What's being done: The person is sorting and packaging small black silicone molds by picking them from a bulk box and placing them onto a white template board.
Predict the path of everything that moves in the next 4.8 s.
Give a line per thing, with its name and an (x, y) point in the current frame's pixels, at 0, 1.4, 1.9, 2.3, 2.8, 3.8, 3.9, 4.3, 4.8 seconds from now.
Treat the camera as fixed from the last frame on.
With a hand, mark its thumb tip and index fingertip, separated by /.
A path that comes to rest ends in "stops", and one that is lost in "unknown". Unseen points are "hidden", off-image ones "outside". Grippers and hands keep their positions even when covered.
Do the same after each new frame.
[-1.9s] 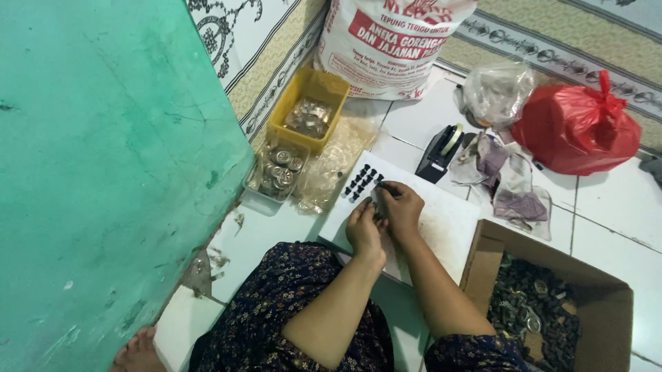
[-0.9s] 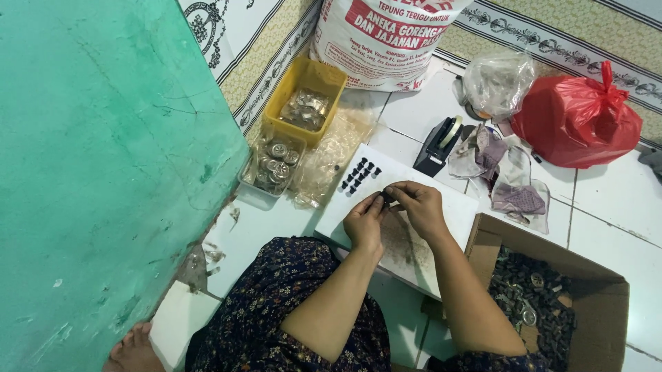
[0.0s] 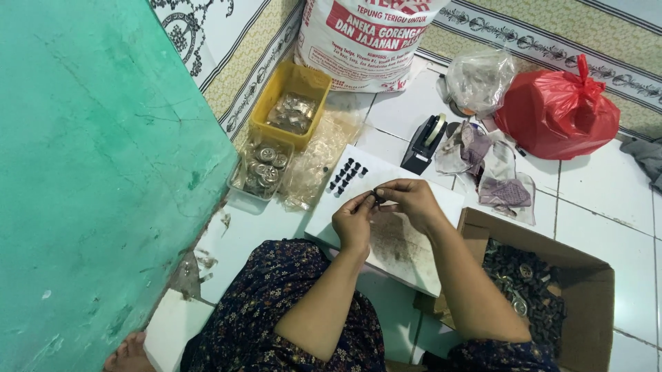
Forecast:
small black silicone mold: (376, 195) (353, 176) stops
small black silicone mold: hidden hidden hidden hidden hidden hidden hidden (466, 273) (434, 266)
left hand: (373, 197)/(371, 192) (386, 203)/(385, 197) (511, 305)/(514, 300) (504, 293)/(505, 287) (492, 286)/(494, 283) (510, 291)/(514, 285) (515, 295)/(518, 287) (481, 285)/(479, 270) (442, 280)/(437, 263)
right hand: (376, 194)/(377, 189) (402, 198)/(407, 190) (550, 304)/(555, 299) (522, 301)/(523, 293) (511, 291)/(506, 283) (523, 288)/(525, 284) (521, 292)/(526, 285) (523, 292)/(531, 282) (456, 274)/(461, 262)

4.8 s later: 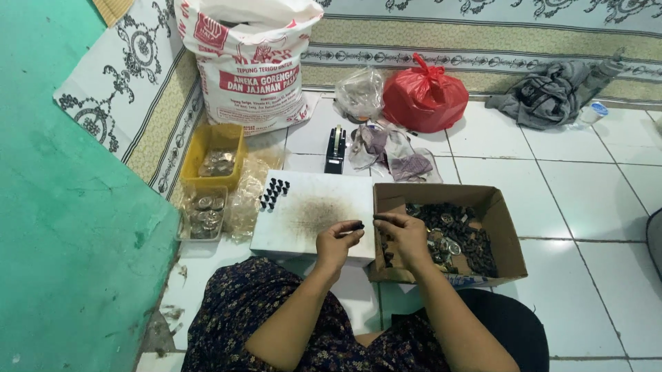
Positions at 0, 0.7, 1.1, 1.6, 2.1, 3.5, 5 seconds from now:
small black silicone mold: (357, 225) (366, 221) (363, 224) (367, 226) (364, 227) (283, 194) (284, 198)
left hand: (365, 232)/(360, 223) (365, 229)/(361, 221) (363, 229)/(360, 223) (366, 230)/(364, 225) (364, 230)/(361, 225) (289, 212)/(285, 207) (440, 244)/(445, 237)
right hand: (374, 224)/(376, 215) (370, 222)/(368, 215) (368, 223)/(365, 216) (369, 227)/(370, 223) (364, 228)/(366, 225) (287, 198)/(285, 191) (453, 236)/(456, 231)

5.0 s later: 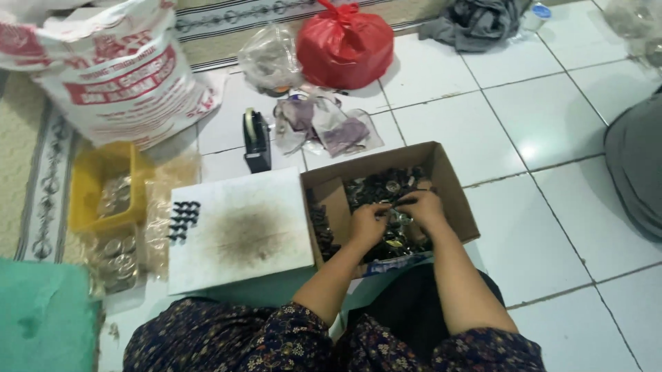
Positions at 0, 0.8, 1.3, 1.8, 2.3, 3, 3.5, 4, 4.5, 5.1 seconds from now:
small black silicone mold: hidden hidden hidden hidden (371, 201) (290, 237) (291, 238) (292, 243) (292, 240) (215, 238)
left hand: (384, 218)/(388, 207) (376, 225)/(374, 219) (368, 206)/(370, 198) (370, 203)/(368, 196) (366, 205)/(359, 198) (289, 246)/(286, 235) (291, 246)/(289, 235) (293, 247)/(293, 239) (292, 245)/(291, 238) (214, 243)/(215, 237)
right hand: (395, 206)/(398, 199) (392, 205)/(397, 209) (395, 206)/(389, 204) (391, 205)/(387, 203) (379, 198)/(383, 196) (294, 240)/(301, 223) (296, 238)/(293, 226) (293, 251)/(288, 238) (292, 244)/(294, 234) (217, 243)/(220, 231)

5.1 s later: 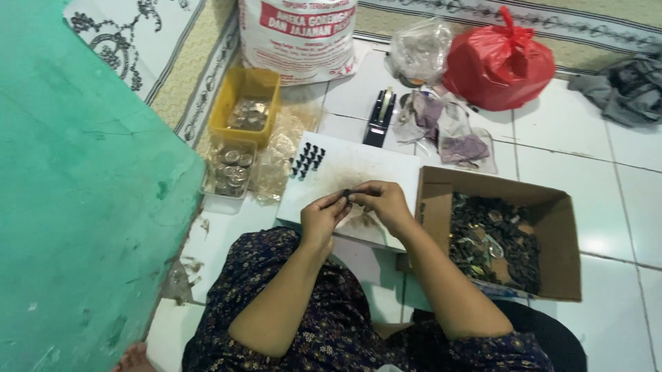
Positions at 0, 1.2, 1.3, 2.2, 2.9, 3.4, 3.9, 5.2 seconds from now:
small black silicone mold: (346, 193) (313, 168) stops
left hand: (347, 197)/(345, 192) (314, 178)/(310, 171) (314, 178)/(309, 171) (336, 184)/(333, 178) (480, 238)/(481, 233) (461, 230)/(462, 225) (465, 233)/(461, 222) (440, 222)/(436, 213)
right hand: (348, 198)/(351, 189) (316, 171)/(316, 166) (315, 171)/(315, 165) (355, 184)/(355, 178) (503, 238)/(506, 233) (490, 241)/(485, 235) (481, 240)/(481, 240) (456, 222)/(461, 211)

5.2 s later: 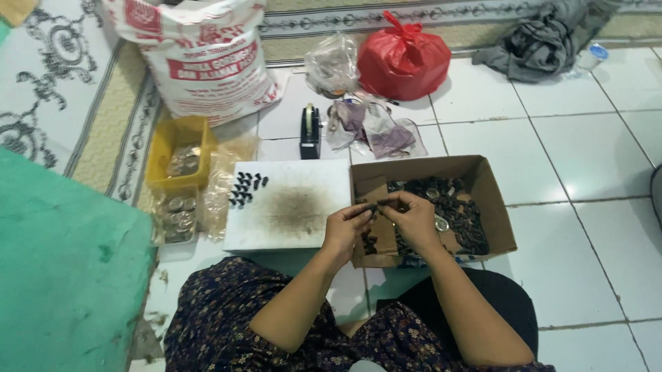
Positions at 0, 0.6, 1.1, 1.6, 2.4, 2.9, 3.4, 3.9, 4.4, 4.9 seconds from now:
small black silicone mold: (375, 207) (342, 220) (338, 218) (316, 216) (250, 211) (242, 211) (246, 213) (253, 206) stops
left hand: (371, 213)/(369, 205) (341, 226)/(341, 221) (334, 221)/(334, 215) (315, 219)/(314, 214) (240, 222)/(240, 221) (240, 221)/(237, 217) (241, 220)/(238, 217) (342, 205)/(341, 198) (422, 235)/(424, 227) (426, 237)/(426, 230)
right hand: (381, 208)/(383, 197) (343, 225)/(335, 215) (339, 219)/(337, 210) (315, 219)/(314, 210) (246, 212)/(249, 205) (243, 208)/(246, 205) (251, 211)/(252, 206) (355, 200)/(353, 189) (449, 222)/(452, 216) (445, 228)/(448, 231)

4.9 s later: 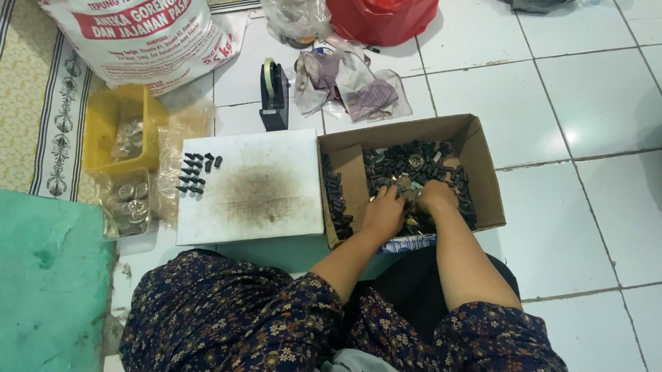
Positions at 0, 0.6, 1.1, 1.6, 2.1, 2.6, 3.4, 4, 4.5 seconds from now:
small black silicone mold: hidden hidden hidden hidden (392, 180) (339, 187) (295, 214) (272, 208) (220, 189)
left hand: (400, 213)/(400, 204) (393, 197)/(392, 192) (390, 189)/(390, 185) (389, 181)/(387, 175) (388, 179)/(388, 176) (336, 187)/(337, 183) (295, 214)/(299, 209) (272, 207)/(275, 203) (210, 188)/(224, 187)
right hand: (423, 200)/(427, 202) (403, 196)/(404, 189) (407, 176)/(411, 176) (408, 168)/(414, 164) (403, 175)/(409, 167) (347, 187)/(346, 176) (294, 219)/(286, 210) (270, 213)/(270, 203) (229, 178)/(230, 169)

